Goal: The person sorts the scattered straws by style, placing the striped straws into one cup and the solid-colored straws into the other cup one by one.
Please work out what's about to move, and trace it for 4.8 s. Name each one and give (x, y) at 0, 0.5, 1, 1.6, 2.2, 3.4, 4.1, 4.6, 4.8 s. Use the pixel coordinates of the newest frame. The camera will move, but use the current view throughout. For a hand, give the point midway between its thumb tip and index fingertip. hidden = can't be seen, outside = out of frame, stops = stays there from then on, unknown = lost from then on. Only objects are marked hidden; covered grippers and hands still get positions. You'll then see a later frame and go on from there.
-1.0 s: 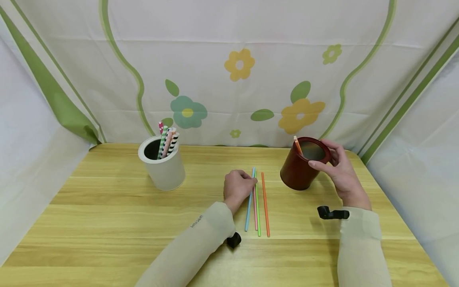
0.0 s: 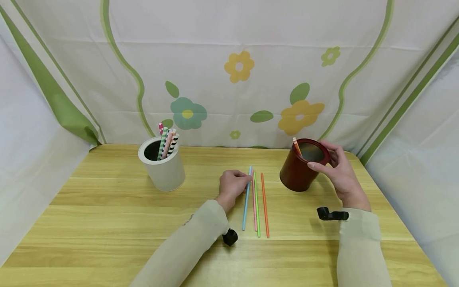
blue straw: (247, 199) (247, 194) (250, 182) (261, 148) (277, 130) (291, 143) (299, 148) stops
left hand: (251, 179) (247, 175) (246, 163) (253, 134) (270, 119) (286, 133) (299, 143) stops

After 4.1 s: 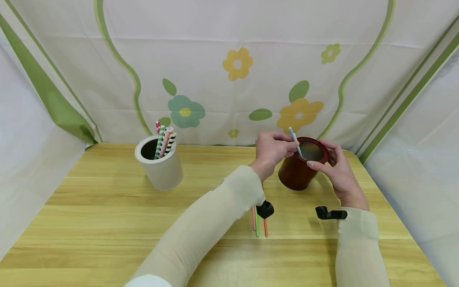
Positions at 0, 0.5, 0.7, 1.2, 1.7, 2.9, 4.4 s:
pink straw: (253, 215) (253, 215) (253, 215) (253, 215) (253, 215) (253, 215) (248, 199)
green straw: (257, 217) (257, 217) (257, 217) (257, 217) (257, 217) (257, 217) (251, 202)
left hand: (299, 142) (299, 143) (299, 144) (298, 144) (293, 143) (254, 177) (254, 182)

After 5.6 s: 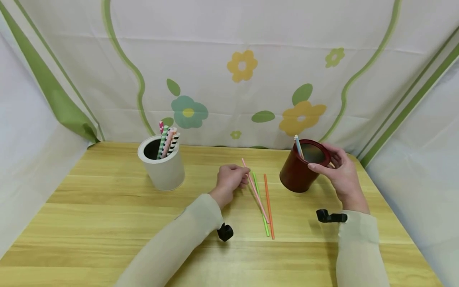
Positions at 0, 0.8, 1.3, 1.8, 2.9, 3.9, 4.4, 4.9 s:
pink straw: (255, 191) (254, 181) (254, 171) (258, 156) (274, 137) (292, 143) (300, 149) (299, 149)
left hand: (249, 172) (247, 162) (247, 154) (247, 142) (265, 124) (286, 133) (301, 144) (301, 146)

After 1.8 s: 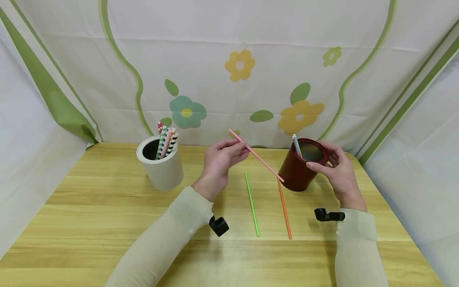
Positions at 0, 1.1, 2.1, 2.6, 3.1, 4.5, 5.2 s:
pink straw: (257, 155) (272, 136) (289, 142) (298, 148) stops
left hand: (245, 142) (263, 123) (284, 132) (299, 143) (299, 145) (298, 146) (278, 149)

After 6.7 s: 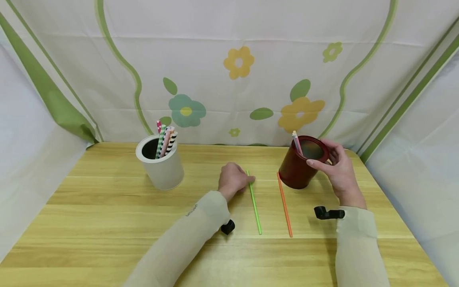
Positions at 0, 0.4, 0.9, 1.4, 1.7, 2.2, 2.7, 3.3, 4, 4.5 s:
green straw: (254, 203) (248, 201) (247, 204) (244, 203) (244, 201) (246, 196) (250, 188) (254, 156) (271, 128) (282, 133)
left hand: (251, 182) (248, 185) (249, 181) (247, 178) (245, 176) (244, 173) (244, 167) (245, 143) (257, 116) (272, 121)

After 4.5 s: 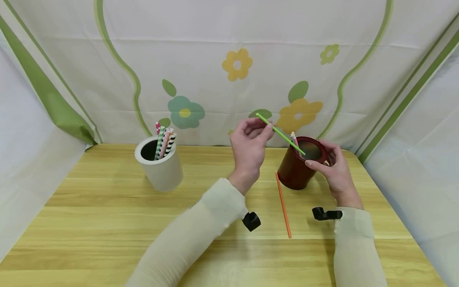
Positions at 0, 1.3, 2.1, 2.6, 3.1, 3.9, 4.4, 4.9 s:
green straw: (280, 134) (292, 144) (295, 146) stops
left hand: (270, 122) (290, 136) (297, 141) (297, 141) (294, 144) (280, 173) (282, 183) (279, 184)

